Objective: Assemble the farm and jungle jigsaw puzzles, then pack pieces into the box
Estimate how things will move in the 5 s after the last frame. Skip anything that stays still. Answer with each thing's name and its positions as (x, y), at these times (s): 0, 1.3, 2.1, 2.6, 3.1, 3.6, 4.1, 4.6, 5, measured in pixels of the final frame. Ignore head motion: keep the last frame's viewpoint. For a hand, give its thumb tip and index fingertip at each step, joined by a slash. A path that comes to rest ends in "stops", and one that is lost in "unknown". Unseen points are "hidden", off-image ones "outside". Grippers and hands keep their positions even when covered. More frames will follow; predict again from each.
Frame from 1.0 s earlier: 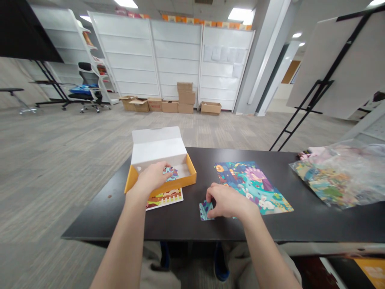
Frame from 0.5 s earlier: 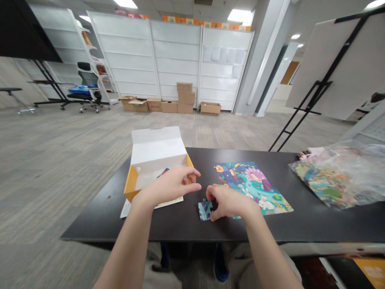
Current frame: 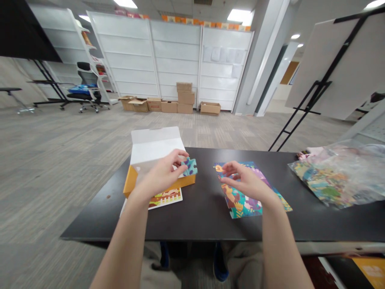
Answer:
colorful jungle jigsaw puzzle: (251, 189) (233, 181) (234, 181) (231, 182) stops
light blue jigsaw piece: (190, 167) (170, 174) (170, 174) (170, 174) hidden hidden hidden hidden hidden
teal and orange jigsaw piece: (236, 210) (219, 200) (220, 191) (166, 163) (168, 168) (170, 173) (170, 173) (170, 173) hidden
orange and purple jigsaw piece: hidden hidden hidden (212, 186) (212, 186) (215, 186) (216, 187) (215, 187) (173, 160)
left hand: (186, 166)/(187, 160) (217, 206)/(216, 199) (219, 193)/(216, 193) (168, 163)/(168, 166) (202, 176)/(203, 176) (213, 189)/(211, 189) (212, 189)/(214, 186) (212, 190)/(216, 183) (179, 162)/(175, 158)
right hand: (223, 179)/(225, 173) (231, 188)/(231, 180) (222, 195)/(222, 196) (228, 194)/(226, 189) (226, 195)/(225, 188) (224, 193)/(224, 188) (224, 193)/(220, 186) stops

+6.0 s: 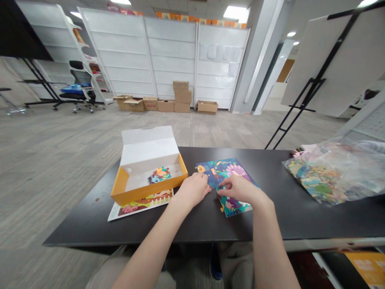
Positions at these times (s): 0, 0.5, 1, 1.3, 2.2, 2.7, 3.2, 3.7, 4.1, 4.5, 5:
colorful jungle jigsaw puzzle: (229, 183) (230, 184) (230, 183) (230, 184) (224, 181) (222, 178) stops
dark blue jigsaw piece: hidden (213, 180) (213, 179) (180, 157) (160, 172) (160, 172) (160, 172) hidden hidden hidden hidden
green patterned jigsaw piece: hidden hidden hidden (229, 208) (215, 201) (215, 193) (209, 174) (185, 158) (165, 171) (163, 172) (160, 172)
left hand: (210, 189)/(206, 182) (208, 185)/(209, 181) (210, 187)/(213, 175) (179, 162)/(180, 155) (216, 207)/(212, 195) (212, 197)/(210, 195) (204, 177)/(204, 178) (180, 162)/(184, 161) (163, 170)/(162, 174) (188, 173)/(189, 171) (203, 194)/(201, 188)
right hand: (219, 193)/(220, 190) (216, 190)/(214, 186) (215, 182)/(215, 185) (221, 182)/(221, 182) (222, 182)/(211, 174) (222, 182)/(215, 180) (223, 183)/(218, 183) (218, 186)/(217, 182) (210, 193)/(210, 182) (210, 192)/(210, 182) (212, 195)/(210, 185)

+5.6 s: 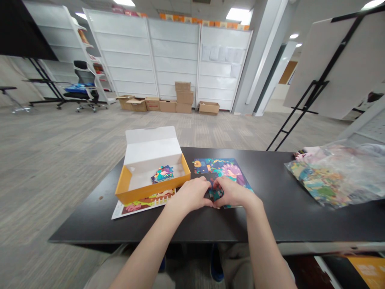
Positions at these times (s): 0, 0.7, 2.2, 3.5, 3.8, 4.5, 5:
colorful jungle jigsaw puzzle: (225, 177) (225, 177) (226, 178) (226, 177) (221, 175) (220, 172) (218, 170)
teal jigsaw section: (214, 193) (216, 186) (174, 169) hidden (174, 169) (174, 169) hidden
teal and white jigsaw piece: hidden hidden hidden (227, 198) (223, 196) (227, 188) (218, 180)
left hand: (213, 205)/(211, 190) (213, 188)/(212, 188) (177, 174)/(176, 167) (186, 170)/(187, 165) (221, 205)/(219, 194) (220, 192)/(217, 191) (213, 180)/(211, 181)
right hand: (216, 207)/(215, 191) (216, 191)/(216, 181) (215, 182)/(210, 177) (231, 185)/(235, 179) (227, 184)/(230, 179) (222, 198)/(219, 187) (222, 186)/(223, 185)

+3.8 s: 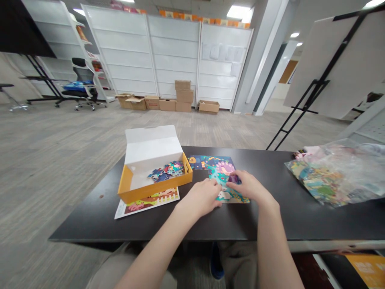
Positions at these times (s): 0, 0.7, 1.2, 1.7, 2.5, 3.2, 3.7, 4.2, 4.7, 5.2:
colorful jungle jigsaw puzzle: (221, 174) (221, 171) (219, 169) (219, 172) (221, 169) (221, 171) (220, 169) (221, 169) (221, 168) (220, 166)
teal and white jigsaw piece: (224, 195) (227, 187) (219, 179) (169, 169) (169, 169) hidden hidden hidden hidden hidden
left hand: (221, 203)/(220, 193) (221, 191)/(217, 190) (214, 179)/(212, 180) (171, 167)/(169, 169) (230, 190)/(224, 191) (169, 166)/(169, 168) (215, 185)/(215, 181) (216, 183)/(215, 181) (217, 184)/(219, 179) (218, 184)/(220, 172)
right hand: (228, 183)/(230, 178) (223, 197)/(220, 186) (223, 185)/(223, 184) (227, 182)/(227, 183) (234, 173)/(233, 180) (231, 179)/(230, 180) (225, 179)/(222, 181) (227, 179)/(225, 181) (226, 189)/(222, 180) (226, 190)/(222, 181)

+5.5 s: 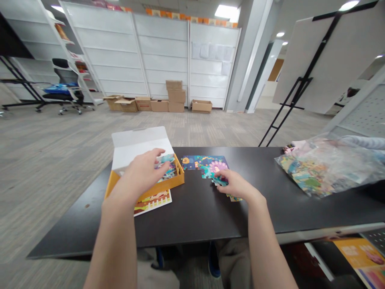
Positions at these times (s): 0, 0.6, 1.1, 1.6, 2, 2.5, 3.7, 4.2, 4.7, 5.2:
colorful jungle jigsaw puzzle: (212, 166) (212, 166) (209, 167) (203, 166) (203, 166) (203, 166) (203, 166) (203, 166) (206, 165) (209, 172)
teal and pink jigsaw piece: (220, 181) (215, 169) (177, 158) (157, 171) hidden hidden hidden hidden hidden hidden
green and yellow jigsaw section: (235, 197) (235, 197) (234, 193) (235, 192) (235, 191) (237, 190) (208, 182) (206, 177) (163, 167) (160, 172)
left hand: (169, 163)/(166, 155) (201, 176)/(204, 166) (175, 158)/(178, 157) (153, 170)/(156, 171) (181, 172)/(182, 170) (236, 204)/(230, 193) (207, 189)/(206, 179) (208, 184)/(209, 177) (167, 167)/(166, 164) (157, 167)/(156, 163)
right hand: (220, 187)/(214, 180) (215, 171)/(210, 171) (222, 179)/(228, 176) (229, 183)/(230, 175) (229, 180)/(232, 175) (235, 180)/(237, 179) (213, 176)/(215, 175) (210, 171)/(210, 169) (211, 175)/(209, 172) (215, 184)/(215, 183)

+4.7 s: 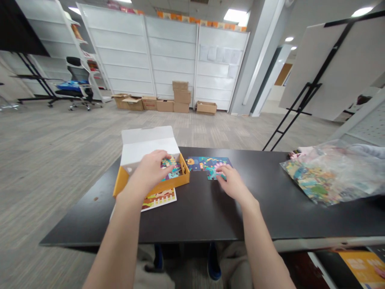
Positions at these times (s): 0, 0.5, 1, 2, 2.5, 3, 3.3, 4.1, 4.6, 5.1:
colorful jungle jigsaw puzzle: (213, 166) (215, 173) (219, 175) (219, 172) (217, 171) (215, 173) (220, 177) (227, 181) stops
pink flower jigsaw piece: hidden hidden (221, 186) (218, 180) (217, 179) (183, 157) (165, 170) hidden hidden hidden
navy and orange jigsaw piece: hidden hidden hidden hidden hidden (201, 175) (201, 175) (207, 187) stops
left hand: (174, 166)/(172, 162) (164, 166)/(163, 161) (216, 193)/(216, 185) (214, 182)/(213, 181) (214, 180)/(212, 180) (178, 159)/(182, 158) (152, 172)/(160, 169) (205, 194)/(205, 189) (206, 190)/(206, 190) (205, 189)/(206, 188)
right hand: (216, 176)/(214, 173) (219, 185)/(219, 184) (229, 183)/(229, 185) (233, 194)/(227, 185) (229, 190)/(226, 184) (225, 190)/(224, 181) (236, 191)/(230, 179) (221, 189)/(215, 186) (216, 194)/(211, 184) (210, 189)/(211, 187)

